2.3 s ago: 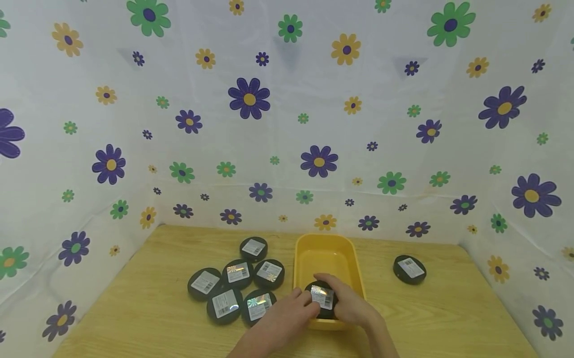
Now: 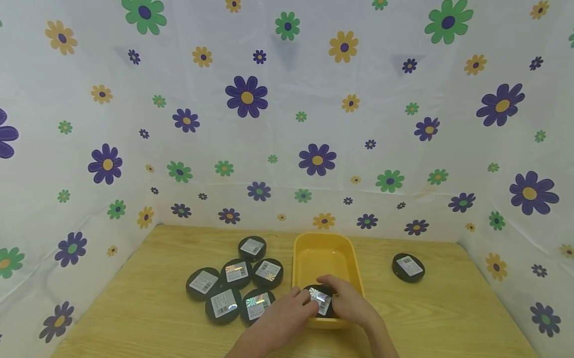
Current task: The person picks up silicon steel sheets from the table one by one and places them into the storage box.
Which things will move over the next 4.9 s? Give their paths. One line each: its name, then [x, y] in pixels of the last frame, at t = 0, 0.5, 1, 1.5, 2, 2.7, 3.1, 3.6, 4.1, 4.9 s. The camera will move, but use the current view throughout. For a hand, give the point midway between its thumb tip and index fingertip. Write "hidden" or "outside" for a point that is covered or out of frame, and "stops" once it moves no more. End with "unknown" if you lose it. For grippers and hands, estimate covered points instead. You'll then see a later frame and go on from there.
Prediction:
right hand: [310, 284] [312, 283] [311, 282] [312, 281] [312, 281] [314, 274] [330, 262] [364, 255] [379, 262] [396, 255]

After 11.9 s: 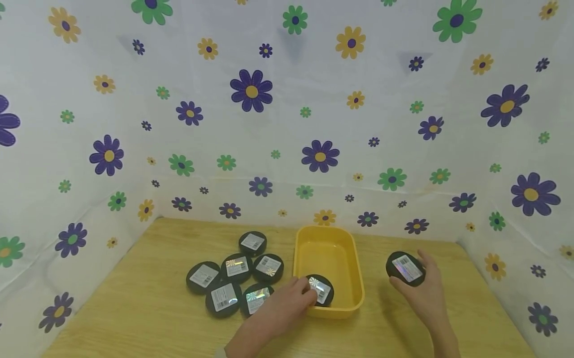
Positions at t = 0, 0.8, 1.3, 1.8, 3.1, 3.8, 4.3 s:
black round disc with white label: [405, 268] [406, 270] [406, 269] [404, 270] [393, 270] [389, 270] hidden
right hand: [390, 258] [391, 258] [390, 259] [388, 259] [377, 259] [373, 260] unknown

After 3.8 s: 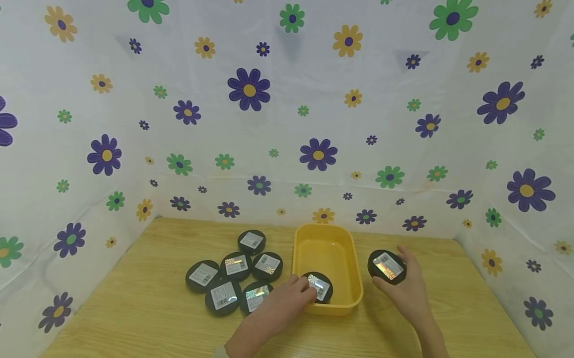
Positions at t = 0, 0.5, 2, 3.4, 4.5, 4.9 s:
black round disc with white label: [387, 266] hidden [377, 267] [355, 274] [343, 278] [340, 279]

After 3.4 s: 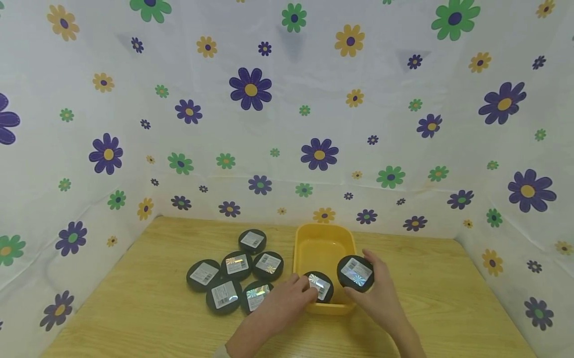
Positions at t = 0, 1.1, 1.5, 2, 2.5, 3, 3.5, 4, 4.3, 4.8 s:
black round disc with white label: [356, 273] [344, 278] [341, 279] [339, 279] [337, 280] [334, 281] [332, 282] stops
right hand: [341, 263] [329, 268] [327, 269] [326, 269] [324, 270] [320, 271] [317, 272] stops

